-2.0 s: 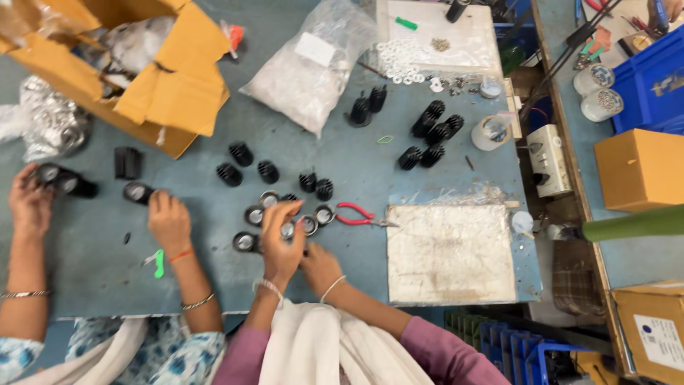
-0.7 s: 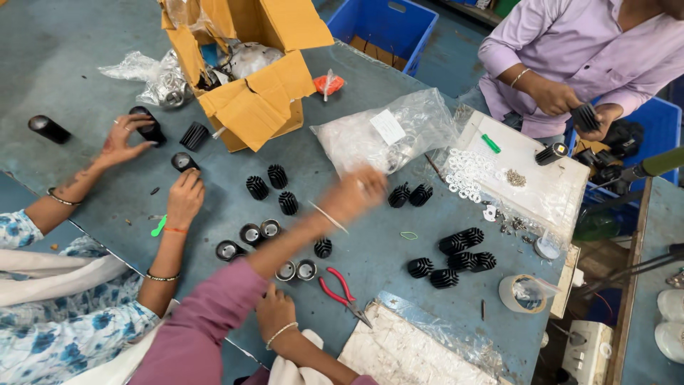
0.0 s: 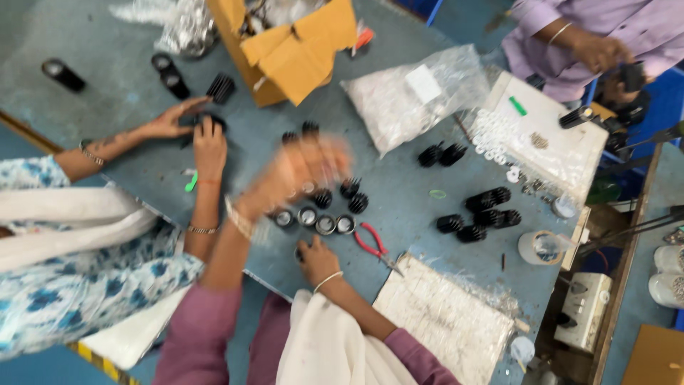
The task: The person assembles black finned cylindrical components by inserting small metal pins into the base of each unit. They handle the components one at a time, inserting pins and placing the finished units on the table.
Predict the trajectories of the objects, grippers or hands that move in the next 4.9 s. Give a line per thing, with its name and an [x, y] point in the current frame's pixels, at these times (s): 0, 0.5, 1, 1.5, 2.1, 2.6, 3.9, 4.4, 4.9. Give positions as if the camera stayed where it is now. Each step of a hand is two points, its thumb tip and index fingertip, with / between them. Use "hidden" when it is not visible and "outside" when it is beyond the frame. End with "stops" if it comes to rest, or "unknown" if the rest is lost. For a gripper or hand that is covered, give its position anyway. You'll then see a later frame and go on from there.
black finned cylinder: [300, 255] [310, 254] [312, 255] [311, 255] [328, 256] [329, 263] [253, 172] stops
black finned cylinder: [345, 225] [345, 225] [345, 225] [345, 225] [345, 225] [345, 225] [345, 225] [356, 231] [324, 253]
left hand: [329, 175]/[341, 161] [307, 272]/[296, 240] [311, 264]/[310, 235] [313, 266]/[310, 236] [317, 268]/[311, 236] [317, 268]/[312, 238] [317, 268]/[312, 239] [319, 269]/[313, 241] [325, 266]/[315, 238]
right hand: [299, 256]/[295, 241] [306, 269]/[308, 241] [309, 264]/[320, 243] [306, 262]/[320, 241] [321, 263]/[331, 245] [328, 274]/[333, 255] [285, 183]/[288, 163] [342, 227]/[364, 219] [332, 261]/[329, 239]

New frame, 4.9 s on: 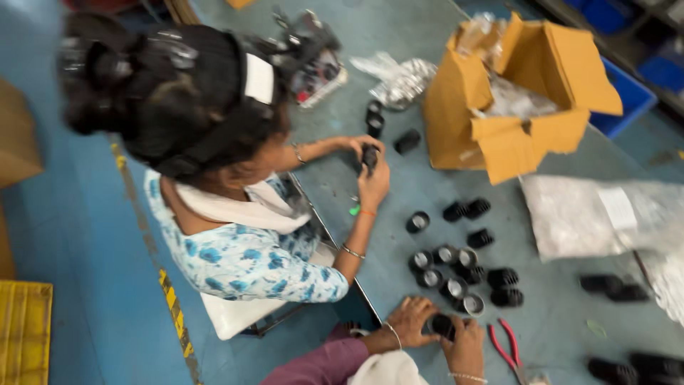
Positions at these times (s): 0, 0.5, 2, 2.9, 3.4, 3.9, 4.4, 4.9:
left hand: [443, 341]/[441, 307] [441, 340]/[441, 310] [440, 344]/[443, 312] [441, 316]/[449, 308] [443, 317]/[450, 309] [442, 323]/[447, 308] [440, 334]/[445, 309] [441, 334]/[446, 309]
right hand: [440, 336]/[446, 314] [435, 324]/[453, 306] [433, 327]/[458, 322] unknown

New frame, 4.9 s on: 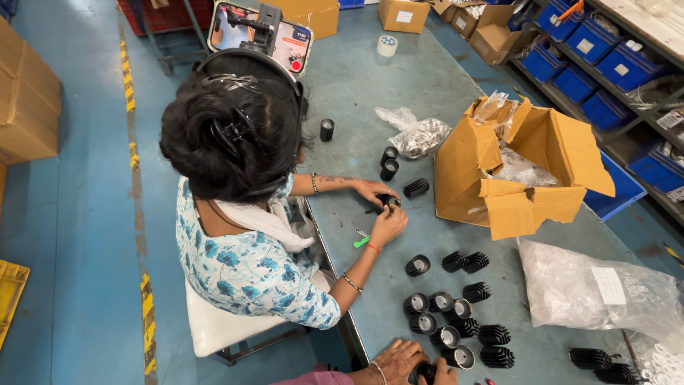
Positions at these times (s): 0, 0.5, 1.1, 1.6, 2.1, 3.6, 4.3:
black finned cylinder: [424, 373] [427, 373] outside outside [481, 370] hidden [478, 366]
black finned cylinder: [389, 170] [389, 170] [389, 170] [389, 170] [389, 170] [401, 165] [426, 382]
left hand: outside/[433, 360] outside/[430, 359] outside/[430, 359] outside/[432, 362] outside/[431, 365] [376, 209]/[383, 211] [417, 327]/[426, 305]
right hand: [412, 369]/[431, 348] [412, 366]/[433, 353] [434, 381]/[443, 373] outside [469, 369]/[493, 359] [390, 163]/[405, 151] outside/[435, 372]

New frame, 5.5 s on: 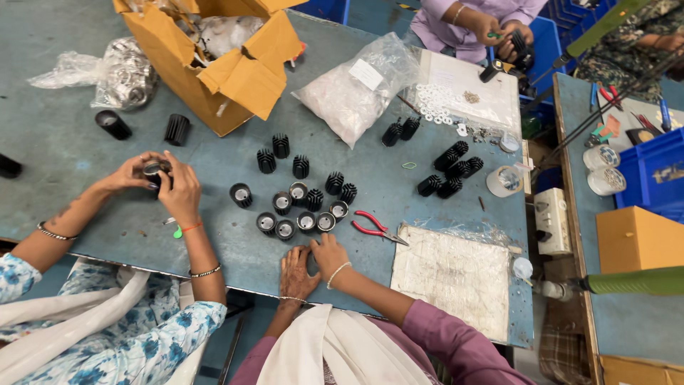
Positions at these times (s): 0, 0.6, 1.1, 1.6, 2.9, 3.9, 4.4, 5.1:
black finned cylinder: [312, 263] [313, 260] [317, 258] [321, 257] [322, 256] [321, 257] [343, 251] [326, 162]
right hand: [318, 262]/[313, 242] [311, 265]/[320, 243] [314, 267]/[318, 240] [323, 267]/[319, 243] [318, 261]/[329, 244] [324, 268]/[321, 245] [348, 256]/[345, 240] [313, 170]/[321, 140]

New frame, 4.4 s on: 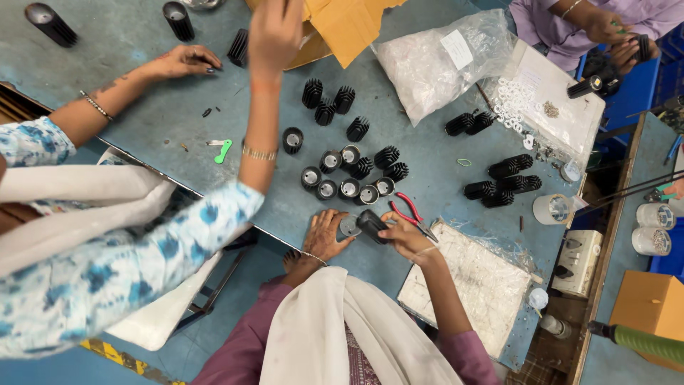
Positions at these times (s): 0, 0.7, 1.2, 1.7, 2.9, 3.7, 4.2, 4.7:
black finned cylinder: [373, 226] [384, 131] [382, 138] stops
black finned cylinder: [361, 168] [361, 168] [361, 168] [361, 168] [361, 168] [361, 168] [374, 165] [403, 251]
left hand: [354, 238]/[348, 211] [355, 237]/[349, 212] [355, 237]/[349, 212] [355, 237]/[349, 212] [314, 216]/[312, 200] [306, 222]/[302, 207] [313, 219]/[310, 204] [407, 270]/[420, 232]
right hand: [378, 233]/[379, 215] [368, 135]/[388, 107] [370, 139]/[385, 120] [378, 191]/[373, 195] [366, 142]/[366, 141] [366, 140]/[359, 138] [372, 171]/[381, 154] [414, 244]/[399, 240]

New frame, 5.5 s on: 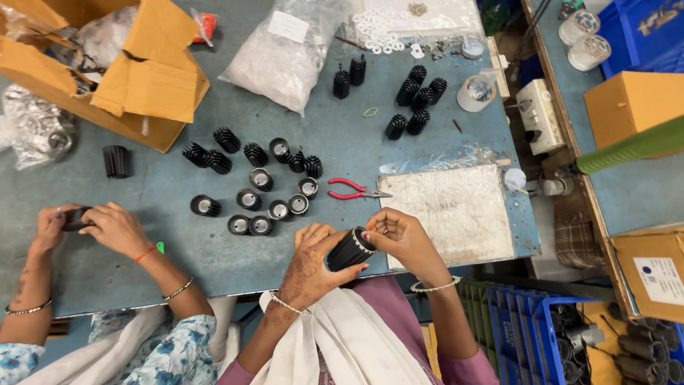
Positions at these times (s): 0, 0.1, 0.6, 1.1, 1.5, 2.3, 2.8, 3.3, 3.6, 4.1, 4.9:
black finned cylinder: [351, 249] [347, 246] [351, 189] [382, 110] [399, 98] stops
black finned cylinder: [279, 211] [279, 211] [279, 211] [279, 211] [279, 211] [279, 211] [279, 211] [279, 211] [281, 211] [290, 233] [385, 287]
left hand: [364, 271]/[352, 237] [359, 268]/[348, 233] [360, 192]/[361, 184] [394, 114]/[378, 107] [407, 103]/[392, 90] [402, 238]/[410, 226] [343, 297]/[354, 291] [325, 294]/[331, 284] [315, 295]/[319, 286] [307, 249]/[261, 220] [393, 302]/[399, 271]
right hand: [367, 232]/[366, 231] [365, 228]/[363, 229] [403, 194]/[396, 189] [434, 177]/[429, 176] [436, 159]/[427, 157] [430, 176]/[426, 175] [360, 193]/[363, 194] [300, 201]/[297, 188] [271, 204]/[269, 199] [302, 221]/[299, 213] [400, 287]/[396, 288]

